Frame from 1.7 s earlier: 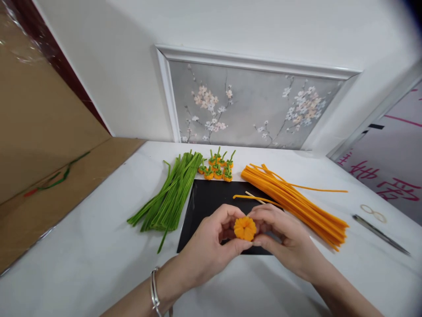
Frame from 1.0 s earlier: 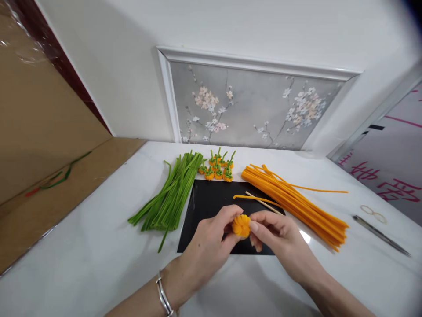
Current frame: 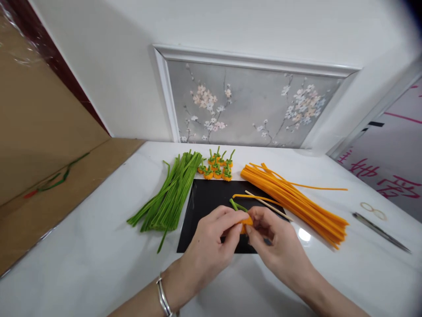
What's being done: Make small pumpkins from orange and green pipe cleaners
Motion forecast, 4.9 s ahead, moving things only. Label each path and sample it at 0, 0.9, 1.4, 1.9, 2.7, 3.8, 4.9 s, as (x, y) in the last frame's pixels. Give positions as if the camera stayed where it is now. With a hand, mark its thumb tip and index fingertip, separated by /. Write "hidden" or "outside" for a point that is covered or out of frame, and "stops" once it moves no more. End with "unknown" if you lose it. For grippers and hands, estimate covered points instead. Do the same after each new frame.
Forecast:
orange pipe-cleaner pumpkin with green stem: (245, 225) (243, 221) (244, 228) (244, 228) (243, 229) (242, 226) (244, 214)
left hand: (238, 224)/(253, 219) (240, 222)/(248, 214) (241, 235)/(259, 221) (240, 234)/(255, 226) (240, 231)/(259, 220) (245, 234)/(259, 223) (244, 226)/(247, 202)
right hand: (247, 227)/(244, 222) (256, 213)/(248, 211) (246, 225)/(247, 220) (245, 226)/(250, 220) (248, 224)/(249, 216) (247, 220)/(251, 212) (257, 204)/(249, 211)

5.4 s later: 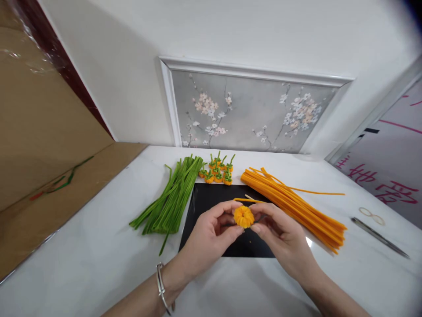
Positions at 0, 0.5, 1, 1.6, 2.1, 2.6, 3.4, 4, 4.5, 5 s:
orange pipe-cleaner pumpkin with green stem: (243, 217) (245, 226) (246, 211) (243, 209) (241, 217) (242, 216) (240, 224) (238, 227) (241, 230) (241, 232)
left hand: (244, 230)/(246, 207) (252, 241)/(251, 218) (249, 232)/(241, 204) (237, 221)/(240, 206) (239, 222)/(242, 221) (242, 226)/(243, 212) (244, 224)/(247, 218) (236, 224)/(246, 223) (237, 225)/(248, 225) (241, 227)/(254, 230)
right hand: (252, 224)/(249, 212) (250, 229)/(250, 219) (249, 223)/(246, 227) (245, 219)/(254, 244) (244, 223)/(256, 249) (246, 224)/(250, 247) (250, 220)/(262, 245) (248, 230)/(249, 241) (243, 236)/(244, 235) (243, 237)/(245, 243)

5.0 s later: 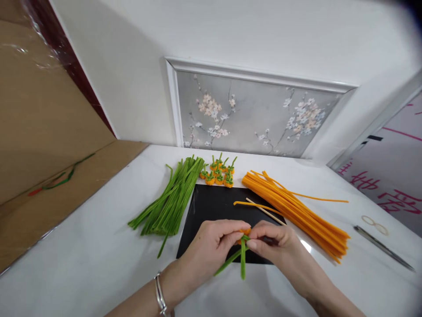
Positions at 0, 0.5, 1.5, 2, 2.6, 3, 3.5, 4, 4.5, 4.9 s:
orange pipe-cleaner pumpkin with green stem: (243, 237) (243, 242) (240, 238) (246, 241) (241, 236) (244, 228) (246, 239) (248, 246) (242, 224) (241, 224)
left hand: (243, 232)/(256, 235) (248, 235)/(256, 239) (243, 240)/(255, 237) (260, 250)/(262, 247) (248, 240)/(256, 240) (256, 234)/(253, 230) (253, 243)/(253, 224) (254, 253)/(253, 232) (251, 230)/(248, 213) (241, 213)/(244, 213)
right hand: (245, 242)/(247, 248) (248, 239)/(247, 246) (248, 234)/(253, 252) (252, 235)/(245, 247) (249, 232)/(242, 242) (254, 220)/(243, 222) (249, 231)/(241, 236) (246, 233)/(243, 245) (260, 220)/(255, 221) (256, 228)/(250, 229)

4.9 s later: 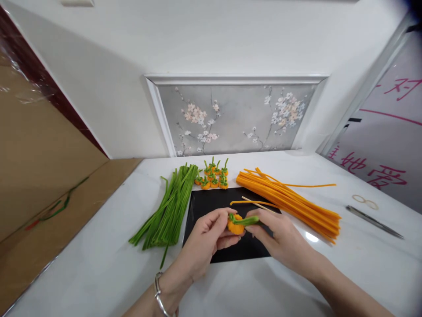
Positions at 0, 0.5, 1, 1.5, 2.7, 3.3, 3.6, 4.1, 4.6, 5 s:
orange pipe-cleaner pumpkin with green stem: (236, 225) (236, 228) (236, 225) (238, 225) (239, 236) (238, 230) (239, 225) (240, 246) (239, 243) (238, 258)
left hand: (233, 214)/(238, 213) (242, 234)/(242, 224) (235, 225)/(241, 221) (235, 227)/(244, 223) (244, 232)/(248, 232) (237, 229)/(246, 228) (238, 230)/(250, 234) (247, 237)/(249, 238) (241, 239)/(242, 241) (247, 248)/(239, 249)
right hand: (251, 226)/(245, 228) (250, 229)/(245, 231) (252, 227)/(244, 234) (250, 233)/(242, 237) (248, 234)/(242, 247) (249, 234)/(240, 239) (247, 230)/(245, 233) (249, 233)/(240, 245) (244, 237)/(248, 244) (247, 249)/(240, 255)

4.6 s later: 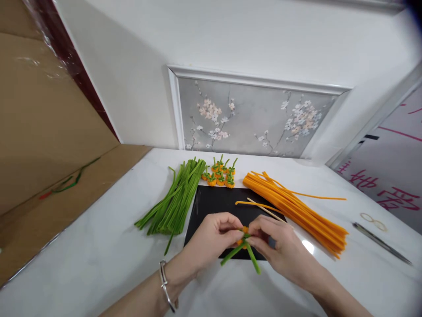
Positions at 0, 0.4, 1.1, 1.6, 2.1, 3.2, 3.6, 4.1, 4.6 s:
orange pipe-cleaner pumpkin with green stem: (243, 240) (242, 254) (244, 224) (242, 244) (244, 237) (243, 226) (240, 228) (239, 219) (243, 220)
left hand: (247, 237)/(248, 239) (252, 246)/(243, 245) (239, 232)/(250, 237) (240, 237)/(246, 243) (244, 231)/(246, 236) (248, 225)/(246, 215) (242, 215)/(240, 221) (241, 217)/(236, 216) (239, 223)/(240, 224)
right hand: (249, 235)/(252, 242) (252, 247)/(244, 252) (247, 227)/(249, 240) (249, 237)/(248, 244) (253, 226)/(250, 235) (257, 238)/(246, 238) (260, 238)/(242, 241) (254, 235)/(247, 239) (245, 237)/(244, 246)

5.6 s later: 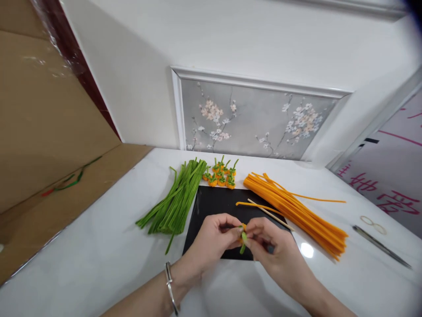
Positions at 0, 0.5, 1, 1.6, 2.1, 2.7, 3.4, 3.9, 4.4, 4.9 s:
orange pipe-cleaner pumpkin with green stem: (243, 234) (243, 235) (246, 254) (245, 250) (245, 241) (245, 229) (245, 231) (248, 227) (244, 224) (246, 223)
left hand: (251, 229)/(245, 231) (250, 228)/(244, 231) (255, 246)/(250, 246) (252, 241)/(250, 242) (247, 231)/(248, 236) (242, 228)/(250, 235) (253, 229)/(247, 226) (249, 228)/(248, 230) (246, 220)/(243, 220) (249, 223)/(245, 226)
right hand: (247, 239)/(246, 237) (250, 234)/(246, 234) (258, 239)/(246, 249) (258, 239)/(247, 246) (261, 242)/(250, 240) (253, 232)/(251, 244) (260, 224)/(252, 227) (255, 229)/(257, 241) (253, 229)/(256, 246) (246, 236)/(249, 253)

